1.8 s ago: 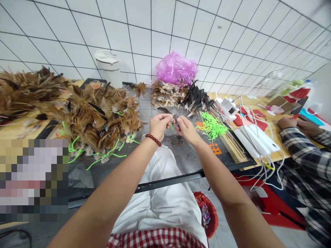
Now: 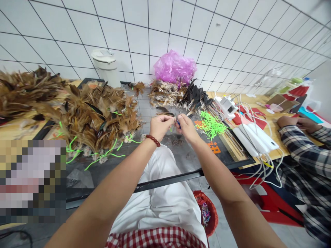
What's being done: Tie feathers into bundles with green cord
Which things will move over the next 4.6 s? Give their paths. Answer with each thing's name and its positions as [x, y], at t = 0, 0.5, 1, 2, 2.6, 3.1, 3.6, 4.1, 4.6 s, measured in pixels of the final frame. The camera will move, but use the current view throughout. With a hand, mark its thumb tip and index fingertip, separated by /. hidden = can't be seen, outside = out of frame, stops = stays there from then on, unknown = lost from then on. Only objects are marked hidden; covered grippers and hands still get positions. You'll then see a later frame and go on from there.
left hand: [175, 119]/[175, 119] [172, 115]/[170, 116] [172, 116]/[172, 117] [173, 119]/[173, 119] [172, 115]/[170, 117] [172, 116]/[169, 119] [168, 116]/[166, 118] [174, 116]/[173, 117] [172, 115]/[172, 116]
right hand: [177, 114]/[178, 121] [173, 117]/[174, 124] [173, 117]/[174, 123] [177, 120]/[176, 122] [175, 121]/[174, 123] [172, 120]/[174, 126] unknown

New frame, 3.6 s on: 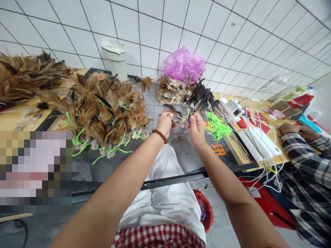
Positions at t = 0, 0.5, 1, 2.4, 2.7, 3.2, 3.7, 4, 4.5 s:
small blue-handled snips: hidden hidden [185, 123] [191, 118] stops
left hand: [177, 115]/[174, 117] [183, 115]/[182, 116] [182, 114]/[181, 115] [183, 116]/[182, 115] [185, 117]/[183, 116] stops

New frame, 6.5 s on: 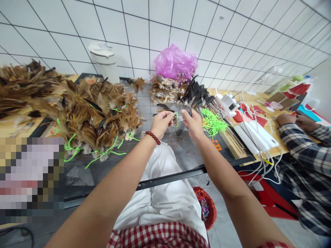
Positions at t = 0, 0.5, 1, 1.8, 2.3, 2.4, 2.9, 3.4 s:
small blue-handled snips: [190, 112] [183, 119] [186, 115] [188, 119] [184, 119] [189, 115] stops
left hand: [175, 115]/[174, 117] [175, 117]/[174, 118] [176, 115]/[174, 118] [176, 118]/[175, 113] [176, 111]/[172, 117] [169, 107]/[167, 114] [179, 117]/[175, 119] [177, 115]/[175, 117]
right hand: [182, 109]/[185, 114] [179, 112]/[183, 117] [178, 113]/[179, 114] [181, 111]/[185, 116] [179, 110]/[183, 118] [181, 109]/[186, 117] [182, 109]/[186, 116] [177, 114]/[179, 116]

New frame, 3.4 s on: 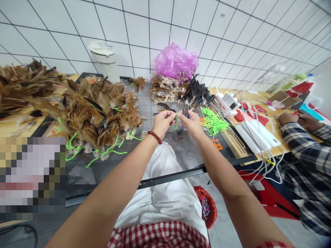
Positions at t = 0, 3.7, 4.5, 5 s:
left hand: [177, 114]/[175, 116] [174, 115]/[174, 114] [174, 115]/[174, 114] [175, 114]/[172, 110]
right hand: [177, 113]/[179, 115] [174, 116]/[175, 123] [176, 113]/[178, 120] [174, 117]/[177, 120]

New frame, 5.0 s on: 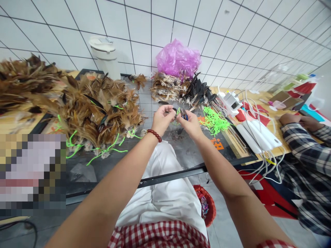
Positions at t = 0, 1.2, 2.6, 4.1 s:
small blue-handled snips: [185, 116] [190, 113] [196, 110] [188, 112]
left hand: [177, 112]/[174, 108] [179, 113]/[178, 115] [178, 112]/[176, 114] [171, 104]/[170, 111]
right hand: [176, 116]/[179, 119] [181, 110]/[181, 113] [189, 106]/[188, 111] [180, 112]/[181, 115]

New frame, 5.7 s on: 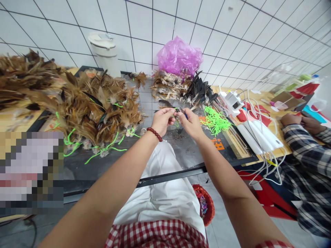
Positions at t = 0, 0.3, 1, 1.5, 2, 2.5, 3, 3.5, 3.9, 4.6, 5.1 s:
left hand: [176, 110]/[175, 111] [176, 109]/[174, 112] [177, 111]/[175, 110] [176, 112]/[176, 111] [176, 113]/[176, 113] [175, 114]/[177, 115] [175, 112]/[177, 113] [180, 116]/[180, 117] [181, 116]/[181, 118] [174, 110]/[176, 112] [175, 110]/[177, 113]

